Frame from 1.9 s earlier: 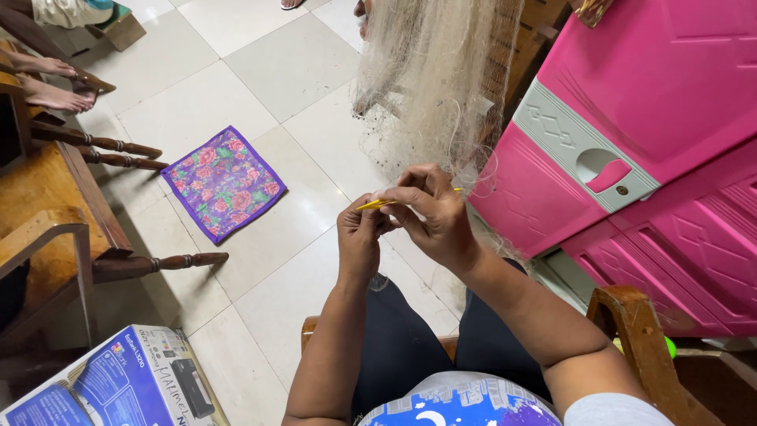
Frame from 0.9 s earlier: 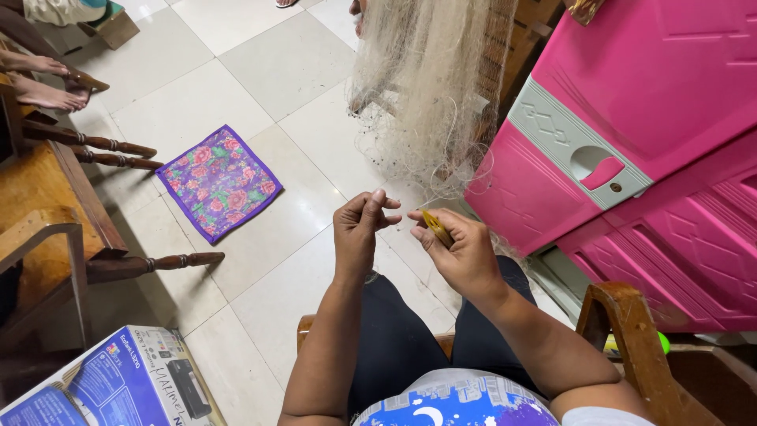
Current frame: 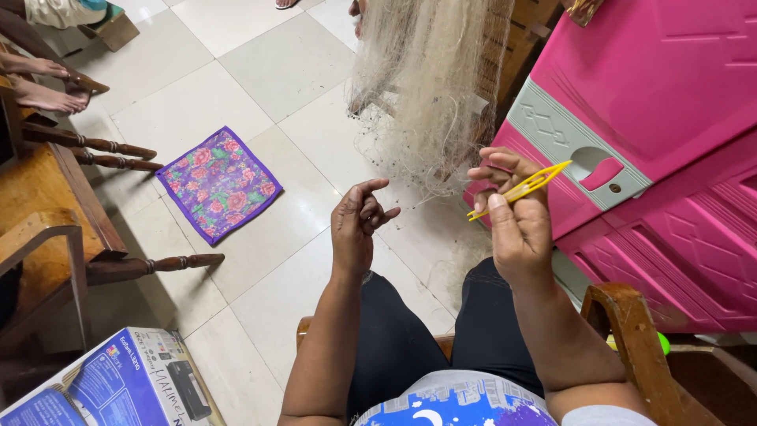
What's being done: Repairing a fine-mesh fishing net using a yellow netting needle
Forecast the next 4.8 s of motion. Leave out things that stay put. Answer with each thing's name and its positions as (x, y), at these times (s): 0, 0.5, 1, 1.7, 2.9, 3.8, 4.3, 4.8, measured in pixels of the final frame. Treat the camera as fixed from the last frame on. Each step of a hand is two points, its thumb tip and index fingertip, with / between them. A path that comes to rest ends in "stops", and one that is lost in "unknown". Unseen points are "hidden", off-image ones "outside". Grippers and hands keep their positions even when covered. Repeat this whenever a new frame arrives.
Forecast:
yellow netting needle: (520, 191) (566, 197) (485, 179) (592, 128) (404, 276) (525, 208) (496, 214) (493, 238)
fine-mesh fishing net: (426, 89) (428, 90) (426, 90) (445, 79) (437, 84) (434, 86) stops
left hand: (355, 190)/(383, 181) (342, 192)/(356, 174) (389, 202)/(395, 181) (507, 225)/(515, 204) (459, 217)/(464, 211) (452, 207)/(452, 208) (444, 204)/(446, 204) (450, 208)/(451, 207)
right hand: (494, 193)/(497, 161) (540, 194)/(551, 148) (477, 180)/(454, 167) (533, 149)/(535, 164) (376, 303)/(382, 300) (501, 204)/(497, 197) (482, 205)/(479, 202) (487, 239)/(487, 240)

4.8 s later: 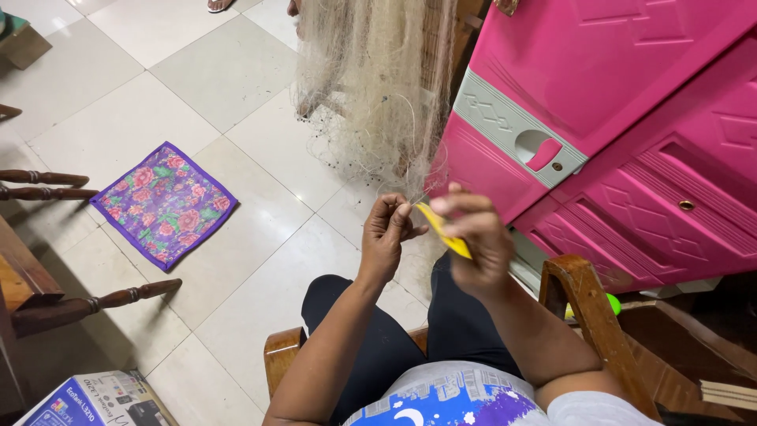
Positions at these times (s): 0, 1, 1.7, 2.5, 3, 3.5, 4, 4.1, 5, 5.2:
yellow netting needle: (447, 232) (383, 262) (383, 292) (417, 295) (413, 290) (433, 276) (471, 244) (471, 243) (428, 191) (429, 177)
left hand: (406, 204)/(407, 204) (415, 212)/(407, 198) (410, 210)/(399, 196) (404, 196)/(402, 197) (402, 207)/(405, 187) (399, 228)/(394, 195) (380, 218)/(353, 193) (378, 216)/(351, 192) (365, 186)/(356, 197) (361, 183)/(353, 194)
right hand: (441, 233)/(442, 234) (371, 260)/(361, 239) (373, 289)/(364, 255) (398, 276)/(383, 258) (392, 281)/(377, 255) (410, 274)/(396, 259) (441, 240)/(433, 238) (440, 239)/(434, 237) (401, 195)/(396, 171) (404, 180)/(386, 154)

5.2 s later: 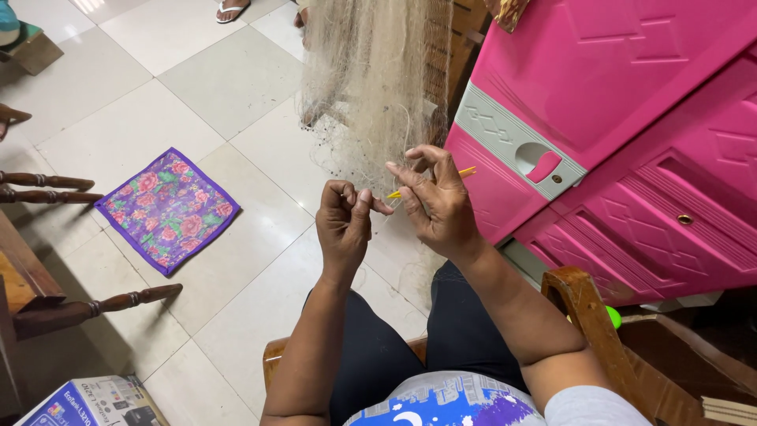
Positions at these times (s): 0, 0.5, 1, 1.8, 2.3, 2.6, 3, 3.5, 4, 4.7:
yellow netting needle: (431, 185) (423, 183) (418, 186) (377, 200) (464, 252) (455, 225) (444, 327) (408, 335) (397, 321) (439, 176)
left hand: (364, 190)/(357, 200) (366, 193)/(358, 201) (365, 195)/(358, 201) (369, 200)/(365, 198) (369, 198)/(361, 200) (358, 199)/(363, 201) (374, 198)/(347, 198) (375, 196)/(363, 185) (377, 204)/(381, 207) (363, 198)/(363, 200)
right hand: (406, 187)/(389, 162) (395, 184)/(391, 166) (392, 186)/(388, 167) (365, 203)/(362, 187) (486, 260)/(464, 253) (462, 211)/(443, 204) (430, 359)/(431, 362) (403, 321)/(388, 342) (399, 318)/(369, 321) (415, 179)/(406, 186)

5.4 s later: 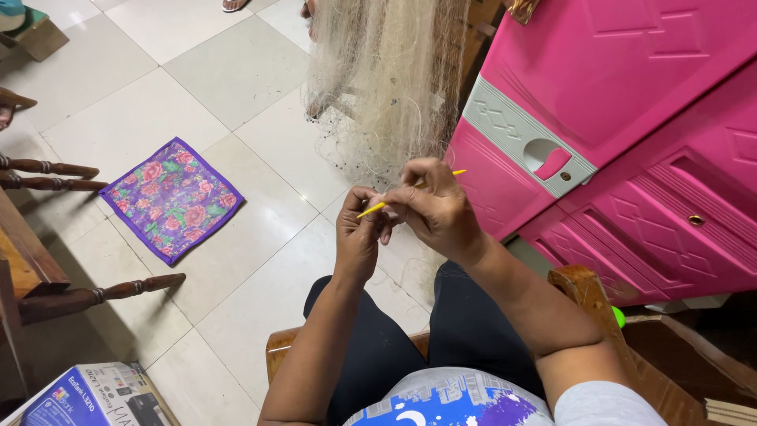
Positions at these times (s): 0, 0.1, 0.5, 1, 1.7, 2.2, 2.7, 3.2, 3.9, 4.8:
yellow netting needle: (408, 194) (396, 204) (477, 195) (445, 210) (423, 226) (433, 241) (456, 221) (458, 219) (430, 198) (358, 132)
left hand: (377, 200)/(376, 200) (384, 203)/(384, 203) (388, 202)/(388, 205) (391, 204)/(372, 188) (361, 206)/(365, 177) (390, 203)/(391, 194) (381, 211)/(380, 207) (358, 198)/(359, 202) (332, 186)/(336, 189) (337, 195)/(340, 197)
right hand: (387, 206)/(386, 199) (389, 208)/(384, 203) (475, 201)/(476, 190) (416, 212)/(410, 210) (408, 228)/(399, 232) (416, 236)/(409, 237) (447, 218)/(435, 219) (445, 213)/(437, 215) (412, 197)/(400, 189) (350, 156)/(355, 173)

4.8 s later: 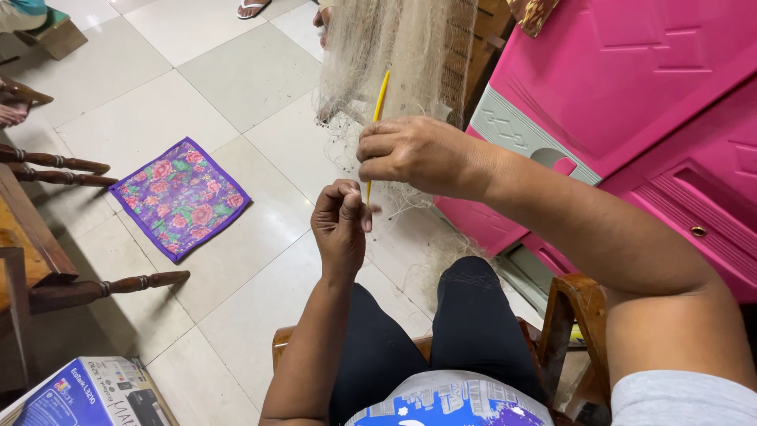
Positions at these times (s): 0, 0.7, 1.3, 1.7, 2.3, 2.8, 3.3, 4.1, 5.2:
yellow netting needle: (376, 133) (359, 207) (364, 97) (391, 73) (381, 79) (360, 78) (393, 146) (394, 166) (403, 288)
fine-mesh fishing net: (396, 85) (397, 86) (393, 143) (391, 125) (392, 130) (384, 137) (400, 74) (394, 86) (394, 96)
left hand: (352, 193)/(354, 195) (346, 193)/(346, 192) (349, 191)/(342, 196) (339, 194)/(344, 184) (343, 199)/(343, 199) (357, 196)/(357, 196) (341, 189)/(343, 196) (338, 192)/(344, 187) (353, 193)/(353, 194)
right hand: (368, 156)/(372, 172) (345, 220)/(349, 214) (358, 68)/(361, 62) (392, 41)/(395, 32) (383, 44)/(389, 39) (358, 38)/(355, 39) (351, 161)/(347, 164) (359, 173)/(361, 175) (420, 333)/(421, 335)

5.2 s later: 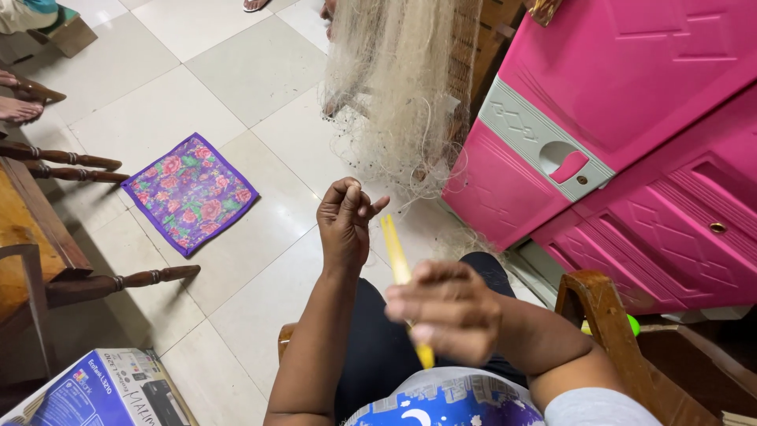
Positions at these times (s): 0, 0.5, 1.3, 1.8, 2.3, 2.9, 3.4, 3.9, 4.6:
yellow netting needle: (406, 290) (463, 237) (453, 239) (461, 227) (400, 268) (399, 184) (390, 181) (385, 184) (401, 187)
left hand: (356, 189)/(357, 190) (356, 188)/(359, 191) (358, 196)/(376, 192) (367, 193)/(370, 199) (375, 200)/(378, 210) (353, 196)/(358, 198) (353, 197)/(355, 200) (351, 199)/(351, 203) (336, 190)/(341, 194)
right hand: (423, 336)/(424, 338) (474, 230)/(459, 221) (419, 232)/(405, 229) (432, 220)/(417, 216) (371, 266)/(358, 240) (371, 184)/(365, 174) (359, 179)/(358, 180) (357, 174)/(355, 181) (376, 188)/(367, 177)

